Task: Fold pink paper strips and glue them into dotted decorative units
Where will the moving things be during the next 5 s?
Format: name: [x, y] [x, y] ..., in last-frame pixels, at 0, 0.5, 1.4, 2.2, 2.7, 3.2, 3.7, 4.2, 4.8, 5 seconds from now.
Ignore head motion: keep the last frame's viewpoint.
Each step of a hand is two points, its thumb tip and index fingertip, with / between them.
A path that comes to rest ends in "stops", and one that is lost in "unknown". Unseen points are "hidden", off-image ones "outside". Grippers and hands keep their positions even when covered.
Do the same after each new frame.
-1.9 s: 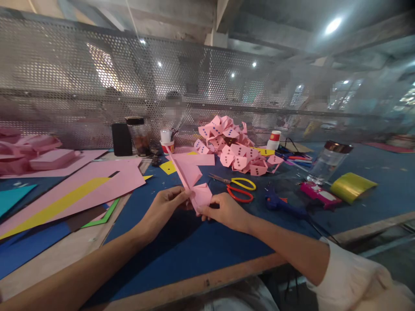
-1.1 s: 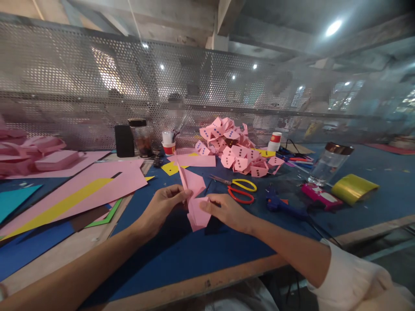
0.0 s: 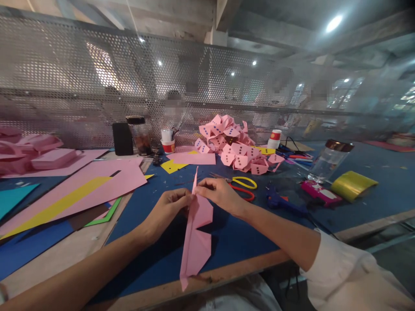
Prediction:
pink paper glasses cutout: [196, 229] [194, 229] [194, 225] [200, 222] [202, 224] [201, 223] [202, 222] stops
left hand: [197, 195]/[188, 208] [196, 198]/[189, 207] [193, 193]/[195, 201] [201, 200]/[195, 211] [205, 207]/[199, 211] [206, 209]/[200, 212] [208, 212]/[198, 219] [207, 210]/[199, 215] stops
right hand: [194, 188]/[194, 194] [193, 192]/[194, 194] [199, 198]/[192, 196] [199, 192]/[199, 195] [198, 193]/[198, 198] [199, 190]/[202, 198] [197, 193]/[202, 201] [200, 186]/[212, 199] [205, 180]/[207, 197] [198, 190]/[199, 200]

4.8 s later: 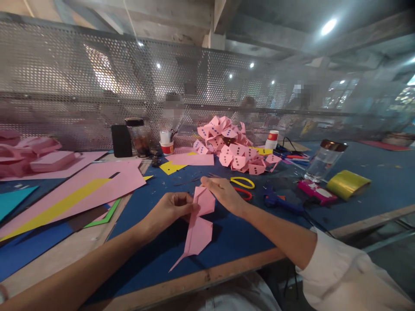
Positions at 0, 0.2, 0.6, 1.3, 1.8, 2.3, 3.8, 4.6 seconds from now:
pink paper glasses cutout: [198, 217] [199, 219] [201, 218] [200, 215] [197, 199] [194, 199] [188, 218] [203, 194]
left hand: [204, 207]/[195, 212] [204, 210]/[197, 214] [204, 211]/[196, 216] [203, 210]/[195, 215] [199, 203]/[199, 207] [186, 190]/[191, 189] [188, 197]/[197, 193] [190, 190]/[191, 176]
right hand: [203, 180]/[205, 197] [196, 190]/[197, 200] [197, 188]/[200, 198] [196, 190]/[203, 200] [208, 173]/[211, 187] [207, 176]/[196, 192] [195, 203]/[192, 206] [203, 185]/[202, 187]

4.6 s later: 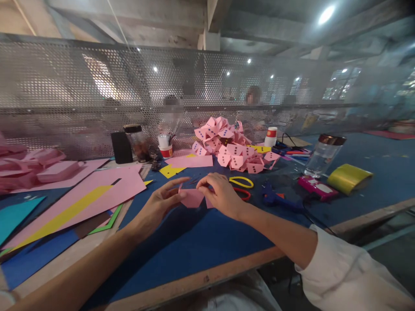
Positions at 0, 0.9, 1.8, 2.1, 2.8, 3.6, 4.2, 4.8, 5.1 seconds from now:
pink paper glasses cutout: [201, 197] [199, 190] [198, 189] [198, 189] [198, 190] [199, 193] [194, 186] [193, 188] [192, 198]
left hand: [187, 193]/[189, 179] [181, 187]/[183, 185] [180, 186]/[182, 185] [180, 187]/[182, 185] [181, 187]/[182, 185] [182, 188]/[183, 186] [175, 183]/[178, 182] [175, 179]/[175, 170] [191, 198]/[192, 188]
right hand: [201, 187]/[199, 190] [210, 174]/[206, 183] [210, 174]/[207, 183] [209, 174]/[207, 184] [208, 176]/[206, 185] [207, 176]/[205, 187] [210, 172]/[207, 179] [205, 179]/[205, 179] [196, 191]/[197, 190]

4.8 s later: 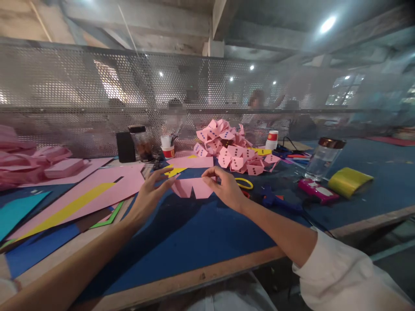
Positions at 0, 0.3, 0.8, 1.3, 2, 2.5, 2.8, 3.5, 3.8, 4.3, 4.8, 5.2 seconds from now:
pink paper glasses cutout: [192, 186] [191, 196] [190, 197] [186, 196] [182, 198] [181, 199] [180, 199] [178, 199] [177, 199] [177, 199] [187, 198] [185, 195]
left hand: [175, 176]/[175, 168] [190, 196]/[191, 186] [187, 193]/[189, 190] [186, 193]/[188, 192] [190, 196]/[191, 198] [190, 199]/[190, 198] [190, 200]/[191, 200] [188, 198]/[190, 197] [189, 198]/[192, 196] [187, 196]/[190, 194] [189, 198]/[192, 198] [190, 199]/[192, 196]
right hand: [205, 177]/[204, 178] [195, 189]/[196, 188] [199, 186]/[198, 186] [200, 185]/[199, 184] [201, 182]/[200, 178] [192, 192]/[193, 195] [190, 197]/[195, 195] [194, 198]/[193, 197] [196, 198]/[196, 198] [197, 195]/[197, 198] [196, 185]/[195, 181] [196, 186]/[198, 188]

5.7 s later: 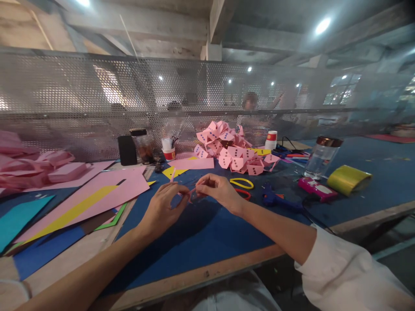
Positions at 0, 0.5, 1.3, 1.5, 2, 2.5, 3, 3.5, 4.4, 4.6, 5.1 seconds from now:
pink paper glasses cutout: [185, 194] [178, 198] [177, 200] [176, 200] [175, 198] [175, 200] [175, 199] [176, 199] [173, 202] [172, 202] [174, 206]
left hand: [189, 196]/[191, 196] [192, 196]/[192, 195] [192, 197]/[193, 200] [191, 196]/[192, 198] [192, 196]/[193, 196] [191, 197]/[192, 197] [190, 197]/[193, 197] [190, 196]/[192, 198] [173, 179]/[169, 174] [174, 181]/[170, 176] [178, 184]/[176, 181]
right hand: [197, 188]/[197, 186] [195, 191]/[196, 192] [193, 194]/[195, 197] [196, 189]/[196, 190] [196, 195]/[195, 192] [195, 197]/[197, 195] [197, 195]/[197, 196] [197, 194]/[198, 197] [194, 201]/[200, 202] [193, 203]/[199, 203] [193, 198]/[196, 203]

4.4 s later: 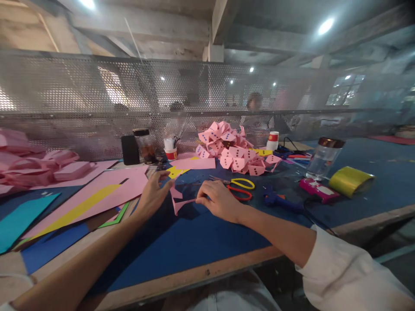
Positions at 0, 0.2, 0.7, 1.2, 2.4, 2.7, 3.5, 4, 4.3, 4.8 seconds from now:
pink paper glasses cutout: [175, 200] [174, 201] [176, 205] [178, 228] [180, 237] stops
left hand: [175, 178]/[171, 173] [176, 181]/[172, 176] [180, 183]/[178, 181] [191, 191]/[192, 192] [195, 194]/[194, 196] [194, 195]/[194, 198] stops
right hand: [195, 201]/[201, 201] [195, 202]/[201, 202] [195, 197]/[198, 202] [199, 187]/[199, 185] [197, 193]/[197, 194] [197, 195]/[197, 195] [196, 191]/[196, 194] [195, 195]/[196, 196] stops

